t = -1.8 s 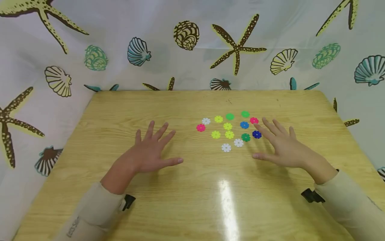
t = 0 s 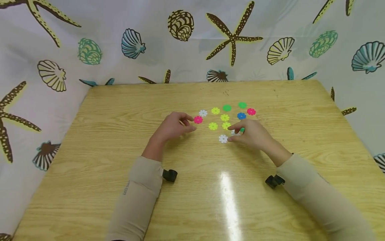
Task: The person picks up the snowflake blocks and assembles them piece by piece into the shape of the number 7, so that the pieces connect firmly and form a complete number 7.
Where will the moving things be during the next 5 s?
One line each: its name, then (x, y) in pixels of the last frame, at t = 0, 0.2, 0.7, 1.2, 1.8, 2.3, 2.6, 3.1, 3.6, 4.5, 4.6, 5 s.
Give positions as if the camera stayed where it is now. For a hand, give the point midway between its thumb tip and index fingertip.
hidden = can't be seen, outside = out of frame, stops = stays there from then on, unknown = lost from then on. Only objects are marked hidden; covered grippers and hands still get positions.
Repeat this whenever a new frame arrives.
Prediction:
pink snowflake block: (199, 120) (199, 120) (198, 120) (199, 120) (198, 121) (198, 124) (201, 125) (203, 122) (207, 121) stops
white snowflake block: (223, 139) (223, 139) (223, 138) (223, 139) (224, 137) (224, 137) (224, 136) (221, 125) (217, 121) stops
left hand: (185, 124) (186, 123) (188, 120) (191, 120) (190, 122) (191, 124) (193, 125) (194, 122) (197, 122) stops
right hand: (215, 134) (213, 134) (210, 136) (210, 136) (211, 136) (212, 134) (211, 133) (210, 124) (207, 121) stops

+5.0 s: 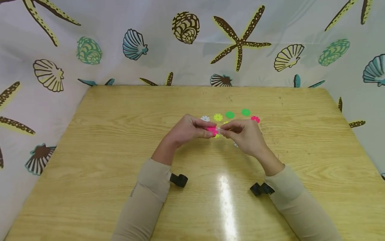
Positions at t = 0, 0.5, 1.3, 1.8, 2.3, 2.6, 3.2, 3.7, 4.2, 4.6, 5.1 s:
pink snowflake block: (212, 131) (209, 130) (196, 126) (194, 124) (194, 125) (190, 122) (190, 123) (189, 124) (190, 125) hidden hidden
white snowflake block: (219, 130) (217, 129) (204, 126) (203, 124) (204, 125) (199, 122) (198, 124) stops
left hand: (202, 129) (208, 131) (194, 127) (193, 126) (192, 126) (189, 124) stops
right hand: (208, 130) (206, 130) (203, 125) (202, 118) (198, 116) (195, 117) (193, 119) (193, 121) (194, 120) stops

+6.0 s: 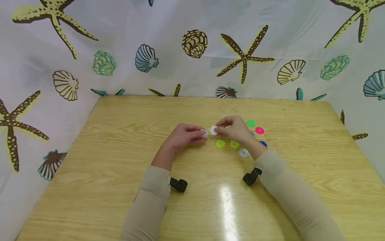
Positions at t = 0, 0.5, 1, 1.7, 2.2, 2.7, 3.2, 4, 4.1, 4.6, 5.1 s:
left hand: (195, 130) (195, 130) (197, 131) (198, 130) (202, 130) (202, 130) (202, 132) (203, 130) (203, 130) (200, 129) (200, 130)
right hand: (203, 128) (204, 129) (206, 130) (206, 131) (209, 129) (208, 129) (207, 130) (206, 128) (205, 129) (206, 132) (204, 139)

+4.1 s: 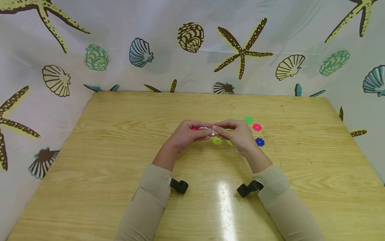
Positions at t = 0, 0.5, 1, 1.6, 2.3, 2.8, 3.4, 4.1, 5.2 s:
yellow snowflake block: (217, 141) (217, 141) (217, 141) (216, 141) (216, 139) (216, 133) (215, 131) stops
right hand: (202, 126) (202, 129) (201, 137) (204, 139) (204, 137) (203, 133) (203, 129) stops

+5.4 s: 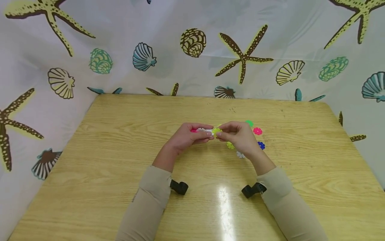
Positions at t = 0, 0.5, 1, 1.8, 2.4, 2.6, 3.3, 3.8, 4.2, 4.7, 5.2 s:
right hand: (205, 131) (204, 131) (204, 130) (207, 130) (208, 125) (208, 124) (208, 126) (209, 126) (209, 126) stops

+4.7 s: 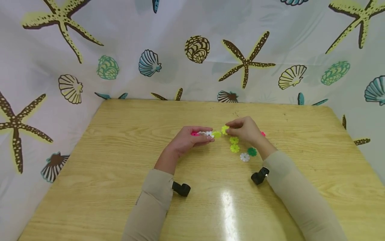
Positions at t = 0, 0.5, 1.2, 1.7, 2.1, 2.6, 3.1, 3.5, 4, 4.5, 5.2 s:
pink snowflake block: (195, 133) (195, 134) (196, 134) (196, 135) (195, 133) (198, 134) (198, 133) (198, 135) (196, 146) (196, 153) (193, 150)
white snowflake block: (202, 133) (202, 133) (202, 133) (203, 133) (203, 133) (204, 133) (204, 132) (206, 133) (204, 141) (203, 149) (200, 146)
white snowflake block: (209, 135) (209, 135) (209, 135) (210, 135) (211, 135) (212, 135) (212, 134) (213, 135) (212, 141) (211, 145) (207, 143)
yellow snowflake block: (225, 130) (228, 131) (228, 132) (226, 134) (226, 133) (224, 135) (225, 133) (227, 133) (224, 136) (222, 141) (220, 137)
left hand: (199, 132) (200, 133) (201, 132) (201, 133) (201, 132) (202, 132) (203, 131) (202, 132) (202, 136) (205, 139) (203, 136)
right hand: (213, 127) (215, 129) (217, 130) (215, 131) (215, 131) (214, 132) (214, 131) (216, 130) (214, 132) (213, 133) (223, 127)

